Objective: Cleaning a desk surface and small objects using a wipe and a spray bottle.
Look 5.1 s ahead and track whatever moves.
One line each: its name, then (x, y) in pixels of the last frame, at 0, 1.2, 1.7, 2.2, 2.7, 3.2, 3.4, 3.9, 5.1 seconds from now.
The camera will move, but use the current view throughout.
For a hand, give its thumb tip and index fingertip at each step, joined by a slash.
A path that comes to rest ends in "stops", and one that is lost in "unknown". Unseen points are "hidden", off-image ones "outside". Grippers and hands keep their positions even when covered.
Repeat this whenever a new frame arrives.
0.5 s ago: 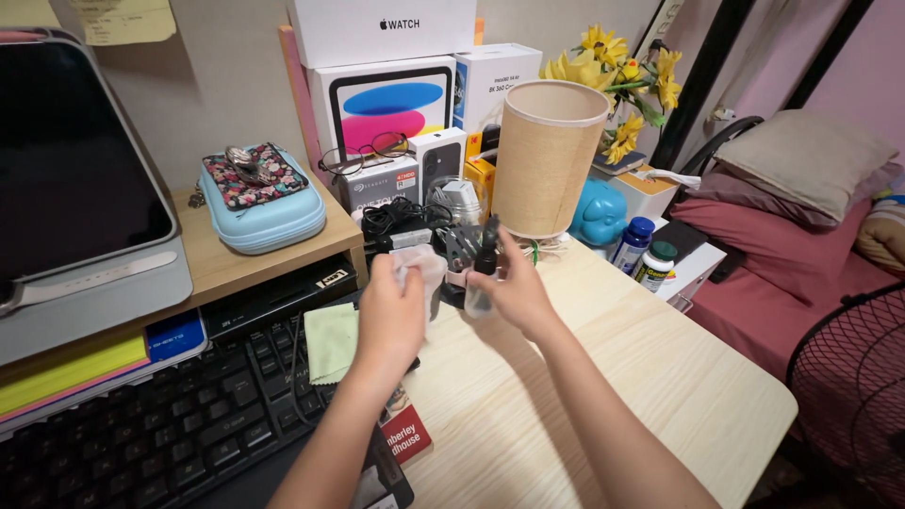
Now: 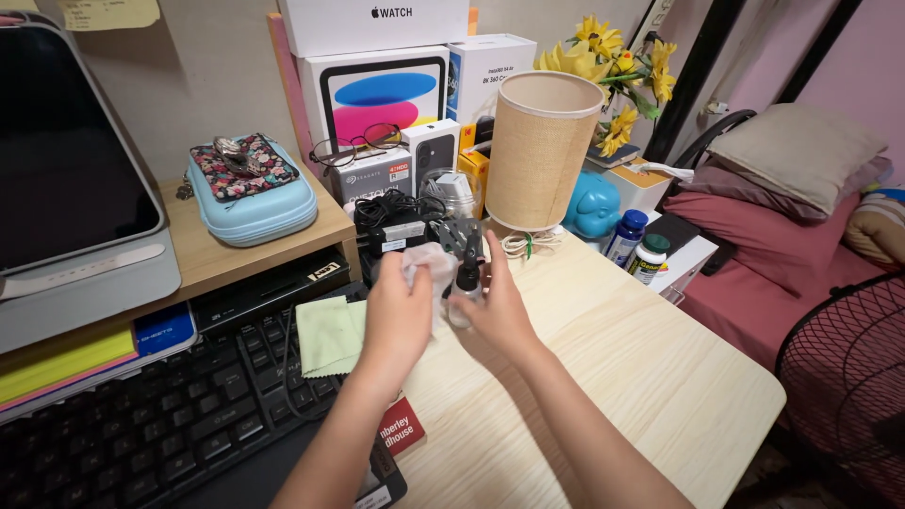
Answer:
white wipe: (431, 270) (554, 373) (568, 343) (599, 333) (601, 294) (633, 332) (583, 341) (575, 344) (654, 346)
left hand: (424, 266)/(417, 265) (494, 325)/(480, 316) (492, 325)/(484, 320) stops
right hand: (449, 302)/(491, 233) (500, 401)/(512, 346) (527, 369)/(527, 325) (555, 347)/(554, 314) (550, 301)/(551, 273) (584, 340)/(589, 307) (541, 356)/(553, 319) (526, 370)/(534, 330) (600, 342)/(612, 315)

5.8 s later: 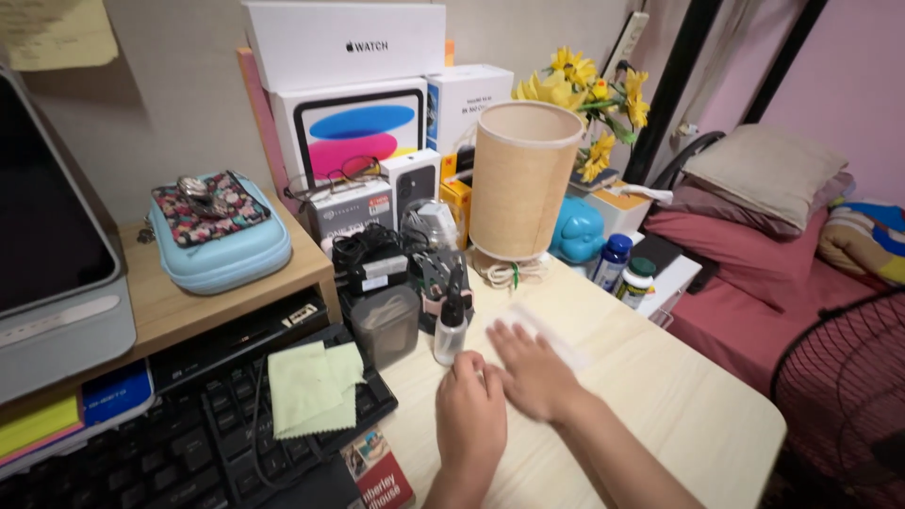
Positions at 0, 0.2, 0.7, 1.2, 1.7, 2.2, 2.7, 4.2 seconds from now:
white wipe: (539, 339) (576, 311) (575, 320) (679, 350) (661, 403) (601, 340) (606, 400) (475, 430)
left hand: (491, 366)/(480, 363) (492, 368)/(480, 363) (490, 366)/(480, 360) (489, 367)/(479, 362) (488, 368)/(477, 363) (481, 370)/(470, 361) (487, 368)/(477, 360) (247, 469)/(239, 448)
right hand: (498, 356)/(506, 320) (520, 317)/(528, 292) (525, 322)/(534, 299) (624, 340)/(632, 321) (596, 395)/(616, 365) (553, 338)/(559, 314) (548, 406)/(556, 371) (501, 375)/(478, 345)

